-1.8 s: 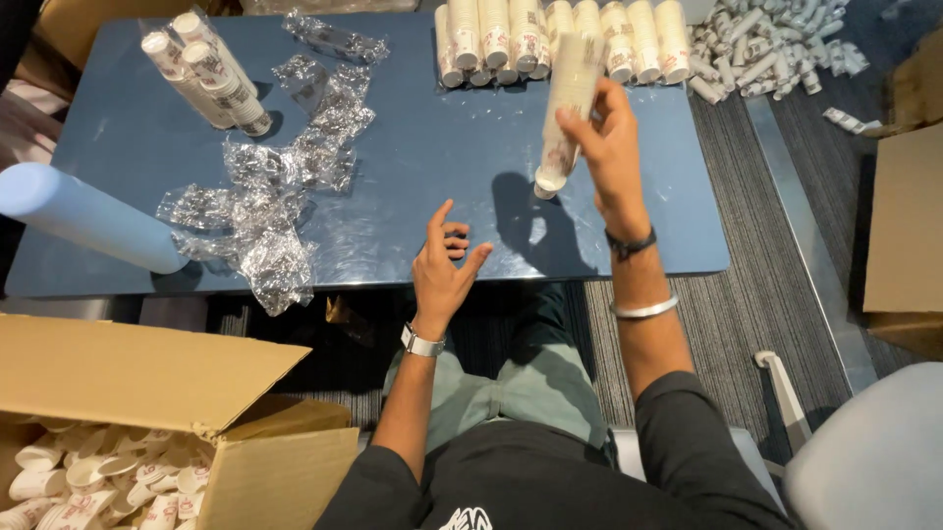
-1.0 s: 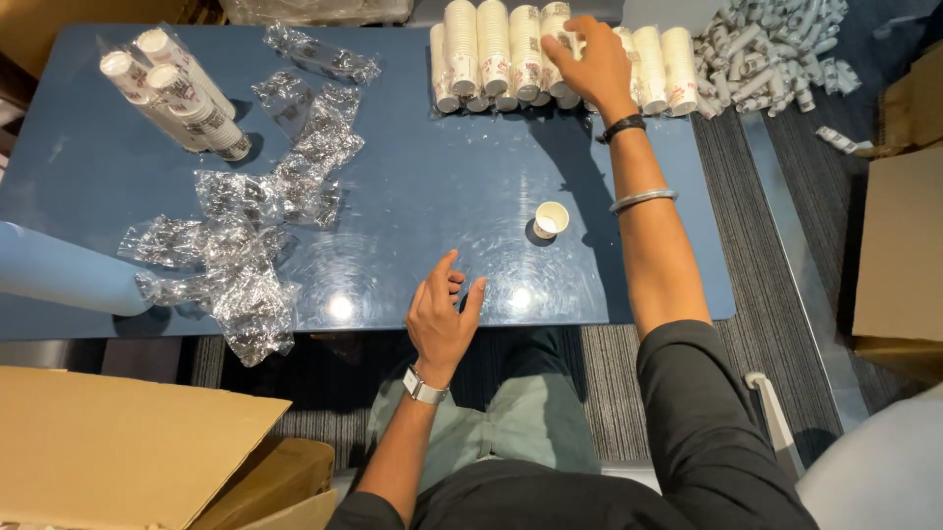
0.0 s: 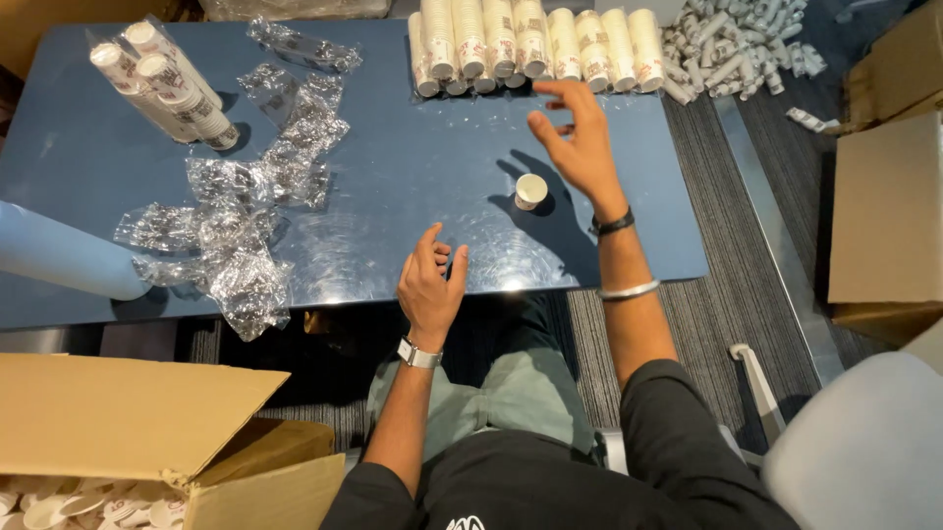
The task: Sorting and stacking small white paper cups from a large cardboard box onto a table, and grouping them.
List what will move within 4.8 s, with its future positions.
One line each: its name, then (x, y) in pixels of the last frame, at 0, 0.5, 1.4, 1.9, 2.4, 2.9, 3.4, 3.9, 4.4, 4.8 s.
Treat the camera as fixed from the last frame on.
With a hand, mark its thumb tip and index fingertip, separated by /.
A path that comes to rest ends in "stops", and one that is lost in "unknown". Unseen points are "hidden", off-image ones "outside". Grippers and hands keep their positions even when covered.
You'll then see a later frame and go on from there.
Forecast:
small bunch of white paper cups: hidden hidden hidden hidden outside outside outside (455, 109) (440, 166) (444, 158)
short stack of nested paper cups: hidden hidden hidden hidden hidden hidden outside (465, 153) (466, 178) (472, 172)
left hand: (464, 248)/(437, 224) (470, 314)/(458, 294) (50, 514)/outside outside outside outside outside/(81, 277) (470, 129)/(463, 110) (464, 175)/(440, 153) (458, 179)/(440, 145)
right hand: (527, 118)/(536, 86) (478, 207)/(502, 170) outside/(208, 509) outside/(221, 514) outside/(257, 525) outside/(252, 508) (363, 383)/(369, 354) (518, 253)/(521, 253) (465, 212)/(473, 202) (453, 173)/(454, 165)

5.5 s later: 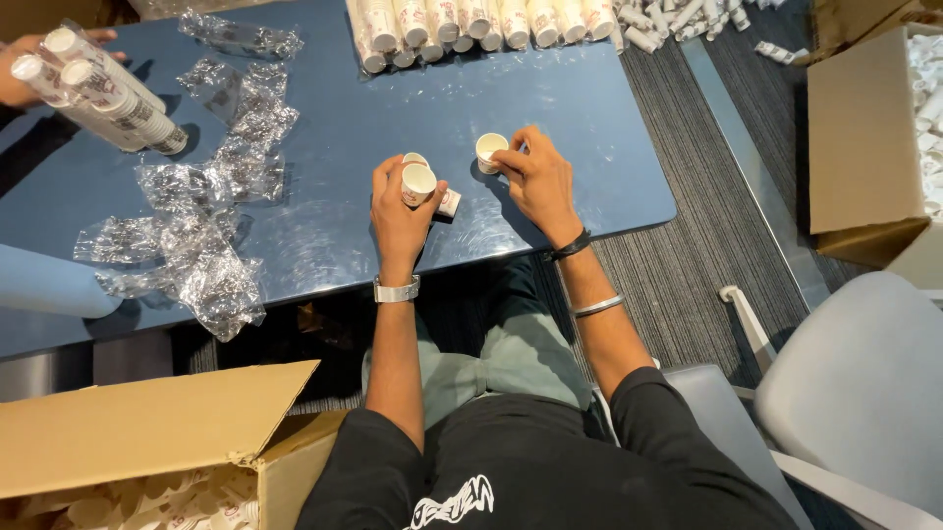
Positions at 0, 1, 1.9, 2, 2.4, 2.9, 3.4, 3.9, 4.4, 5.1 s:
small bunch of white paper cups: (418, 181) (411, 173) (459, 135) (476, 131) (482, 149) (482, 149) (482, 149) hidden hidden hidden
short stack of nested paper cups: (446, 203) (446, 203) (446, 203) (446, 203) (454, 190) (449, 203) (435, 188) (431, 190) (432, 187) (485, 139)
left hand: (448, 184)/(419, 169) (427, 173)/(409, 153) (450, 190)/(413, 150) (463, 198)/(425, 146) (472, 210)/(458, 169) (446, 198)/(443, 179) (453, 189)/(426, 150) (455, 189)/(440, 173) (452, 193)/(437, 172) (455, 197)/(432, 159)
right hand: (498, 161)/(495, 155) (507, 150)/(505, 140) (477, 156)/(472, 143) (498, 148)/(487, 133) (506, 161)/(491, 156) (459, 202)/(463, 170) (456, 202)/(457, 191) (497, 165)/(498, 155) (489, 163)/(482, 155) (503, 158)/(492, 148)

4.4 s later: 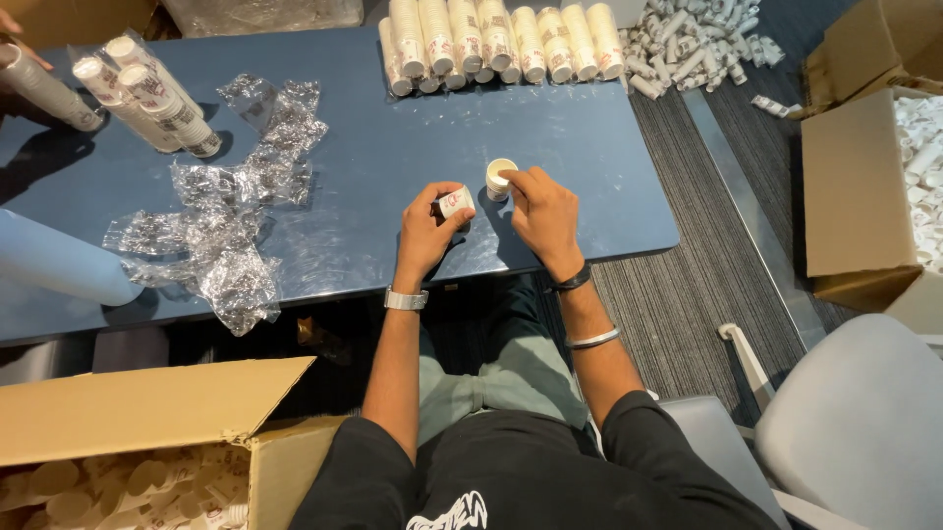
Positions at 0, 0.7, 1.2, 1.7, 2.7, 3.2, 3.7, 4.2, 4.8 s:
short stack of nested paper cups: (457, 203) (509, 163) (510, 196) stops
left hand: (474, 211)/(461, 191) (476, 215)/(457, 178) (467, 139)/(460, 131) (219, 233)/(205, 224) outside/(232, 510) (248, 518)/(237, 510) (265, 495)/(242, 491) outside outside
right hand: (511, 185)/(506, 178) (525, 182)/(515, 172) (521, 201)/(518, 185) (377, 336)/(380, 314) (382, 322)/(385, 304) (380, 325)/(382, 309) (376, 330)/(377, 314) (384, 323)/(387, 307) (408, 323)/(410, 308)

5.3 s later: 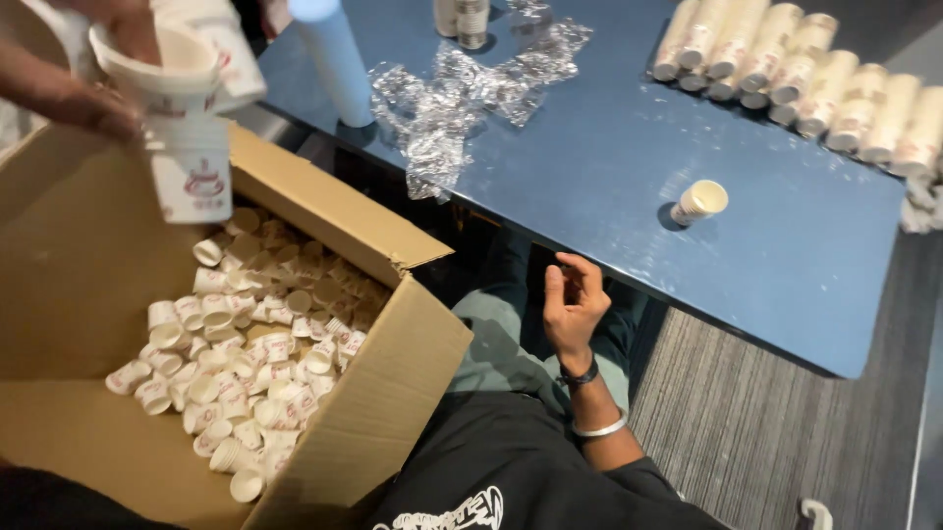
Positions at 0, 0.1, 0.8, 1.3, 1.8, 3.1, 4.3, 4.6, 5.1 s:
short stack of nested paper cups: (192, 169) (320, 66) (620, 159) (629, 190) (629, 190) (630, 189) (589, 169) (590, 168) (595, 175)
short stack of nested paper cups: hidden hidden (602, 124) (605, 162) (605, 162) (600, 152) (610, 147) stops
short stack of nested paper cups: hidden hidden (622, 111) (599, 125) stops
short stack of nested paper cups: hidden hidden (619, 97) (599, 106) stops
white paper cup: hidden hidden hidden (568, 156) (574, 165) (672, 158) hidden hidden hidden
left hand: (128, 139)/(124, 156) (193, 100)/(192, 115) (606, 156)/(599, 137) (590, 152)/(589, 124) (535, 113)/(563, 120) (605, 168)/(596, 145) (607, 187)/(615, 157) (607, 193)/(614, 153) (603, 196)/(621, 158)
right hand: (556, 264)/(566, 252) (566, 262)/(578, 251) (601, 237)/(612, 227) (590, 214)/(605, 204) (556, 184)/(557, 169) (613, 199)/(644, 184) (702, 175)/(710, 167) (684, 180)/(682, 170) (610, 192)/(608, 191)

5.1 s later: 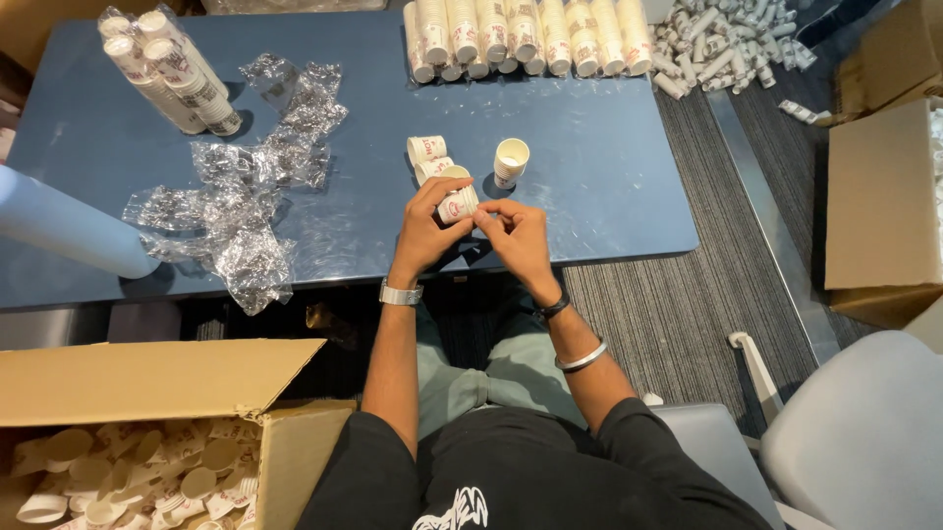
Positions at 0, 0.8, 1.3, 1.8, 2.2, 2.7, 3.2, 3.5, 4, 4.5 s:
short stack of nested paper cups: (457, 205) (448, 198) (463, 194) (452, 188) (456, 191) (513, 137) (509, 160) (507, 159) (507, 159) hidden
short stack of nested paper cups: (455, 175) (455, 175) hidden hidden hidden (451, 183) (454, 186) (464, 196) (445, 207) (439, 205)
left hand: (475, 219)/(470, 180) (474, 214)/(459, 175) (475, 218)/(467, 178) (468, 209)/(455, 170) (472, 212)/(459, 172) (455, 197)/(441, 173) (467, 208)/(453, 183) (467, 208)/(464, 198) (465, 209)/(462, 181) (456, 204)/(428, 161)
right hand: (478, 212)/(476, 211) (512, 166)/(510, 156) (487, 197)/(482, 194) (526, 158)/(521, 149) (491, 189)/(492, 177) (529, 148)/(529, 137) (511, 179)/(506, 159) (476, 207)/(470, 193) (465, 212)/(461, 207) (509, 148)/(508, 135)

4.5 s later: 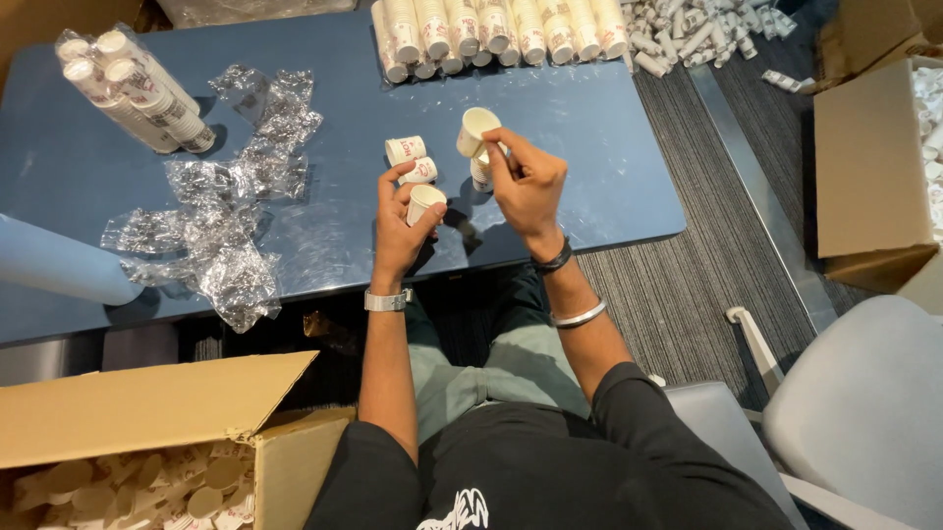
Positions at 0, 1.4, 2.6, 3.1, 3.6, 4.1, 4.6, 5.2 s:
short stack of nested paper cups: (424, 205) (429, 198) (491, 115) (482, 136) (486, 143) (486, 143) hidden hidden
short stack of nested paper cups: (418, 172) (418, 172) (417, 171) (416, 175) (434, 201) (426, 198) (421, 200) (434, 200)
left hand: (442, 203)/(411, 162) (453, 211)/(439, 172) (430, 190)/(407, 163) (425, 191)/(403, 177) (420, 202)/(428, 195) (444, 198)/(436, 172) (444, 198)/(433, 172) (451, 210)/(441, 168)
right hand: (490, 144)/(488, 130) (504, 143)/(505, 138) (507, 128)/(506, 121) (503, 144)/(495, 140) (457, 182)/(448, 162) (452, 205)/(450, 199) (508, 142)/(499, 132) (453, 207)/(450, 202)

